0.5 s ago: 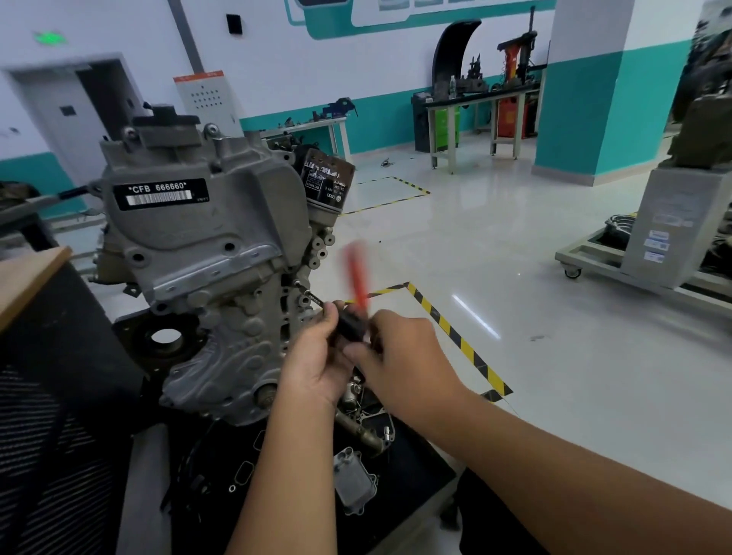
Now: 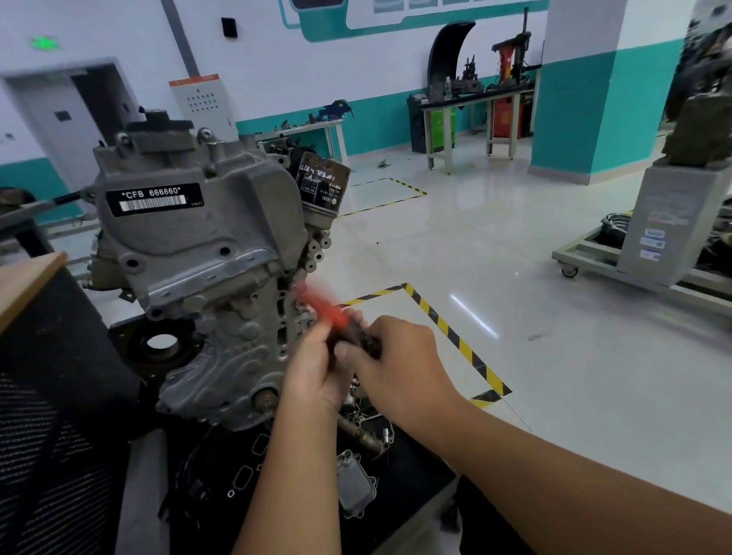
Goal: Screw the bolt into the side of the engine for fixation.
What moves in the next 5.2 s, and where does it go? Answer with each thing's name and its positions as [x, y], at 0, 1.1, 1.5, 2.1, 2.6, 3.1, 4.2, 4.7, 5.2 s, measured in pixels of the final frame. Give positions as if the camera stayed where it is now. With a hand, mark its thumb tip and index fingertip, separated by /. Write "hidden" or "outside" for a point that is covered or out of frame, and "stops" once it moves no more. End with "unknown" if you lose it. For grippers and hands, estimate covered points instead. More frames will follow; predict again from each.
red-handled ratchet wrench: [329, 311] [408, 316] [409, 330] [407, 326] [414, 331] [367, 286] [366, 288] [375, 283] [424, 313]
black-handled socket driver: [347, 331] [338, 330] [338, 331] [332, 331] [346, 332] [348, 320] [348, 320] [343, 322] [344, 315]
left hand: [331, 301]/[352, 312] [330, 307]/[348, 317] [332, 310]/[343, 312] [334, 302]/[341, 309] [338, 317]/[349, 315] [342, 306]/[351, 313] [346, 310]/[354, 311] [334, 297]/[348, 303] [330, 302]/[342, 301]
right hand: [344, 344]/[355, 345] [355, 330]/[348, 359] [354, 332]/[351, 354] [345, 335]/[343, 341] [363, 338]/[363, 354] [360, 337]/[385, 346] [362, 332]/[381, 341] [350, 323]/[369, 344] [352, 309]/[343, 316]

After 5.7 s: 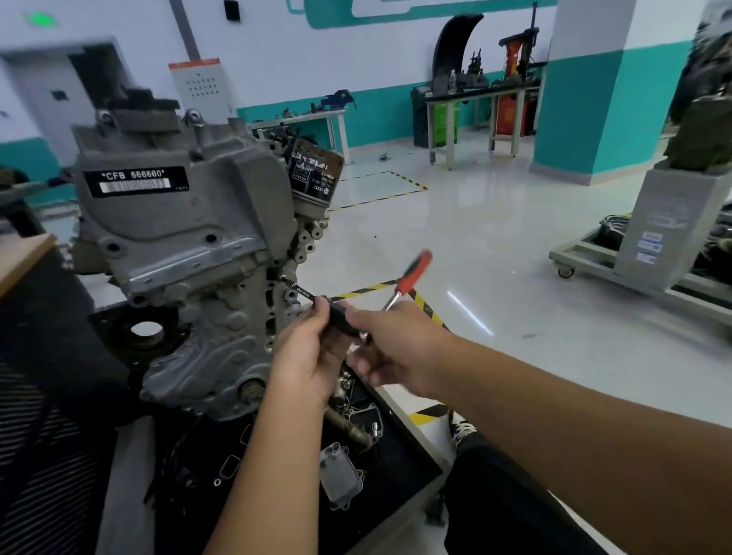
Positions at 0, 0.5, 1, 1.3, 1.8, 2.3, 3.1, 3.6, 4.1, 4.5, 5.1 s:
red-handled ratchet wrench: [404, 286] [341, 280] [344, 271] [383, 268] [373, 259] [389, 277] [383, 337] [404, 341] [383, 397] [207, 358] hidden
black-handled socket driver: [333, 315] [335, 310] [327, 307] [332, 312] [330, 306] [329, 314] [322, 334] [335, 349] [281, 419] [40, 420] hidden
left hand: [333, 297]/[345, 304] [331, 298]/[339, 302] [318, 289]/[339, 295] [327, 298]/[340, 299] [328, 297]/[338, 296] [326, 299]/[338, 303] [290, 293]/[300, 290] [287, 298]/[296, 294] [193, 332]/[211, 334] [74, 313]/[92, 313] outside
right hand: [341, 311]/[345, 331] [352, 322]/[369, 330] [340, 318]/[351, 333] [348, 321]/[361, 338] [340, 313]/[360, 323] [343, 318]/[355, 334] [336, 340]/[329, 375] [350, 361]/[349, 392] [299, 440]/[306, 470] [72, 398]/[99, 434] unknown

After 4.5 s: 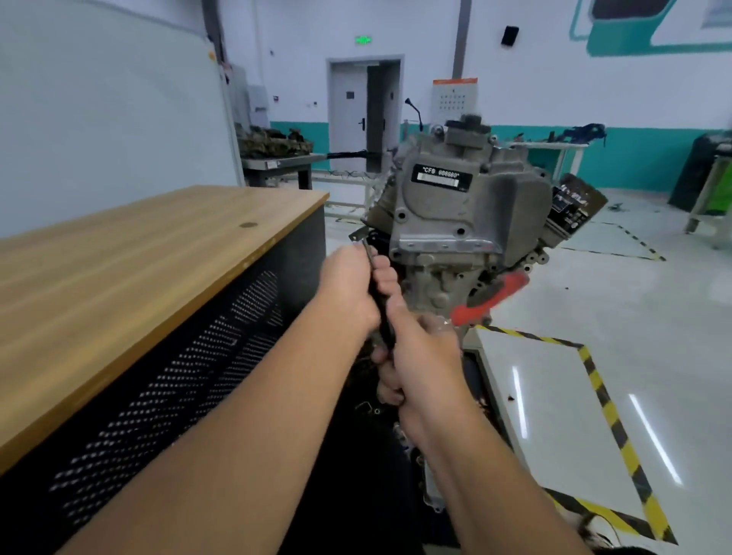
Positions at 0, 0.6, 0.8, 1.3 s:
red-handled ratchet wrench: [475, 309] [64, 187] [102, 261] [61, 317]
black-handled socket driver: [379, 298] [75, 299] [21, 337] [31, 336]
left hand: [389, 248]/[404, 253] [77, 275]/[79, 263] [40, 270]/[54, 285] [33, 294]/[47, 290]
right hand: [392, 294]/[392, 321] [66, 278]/[36, 271] [99, 300]/[92, 302] [84, 300]/[85, 326]

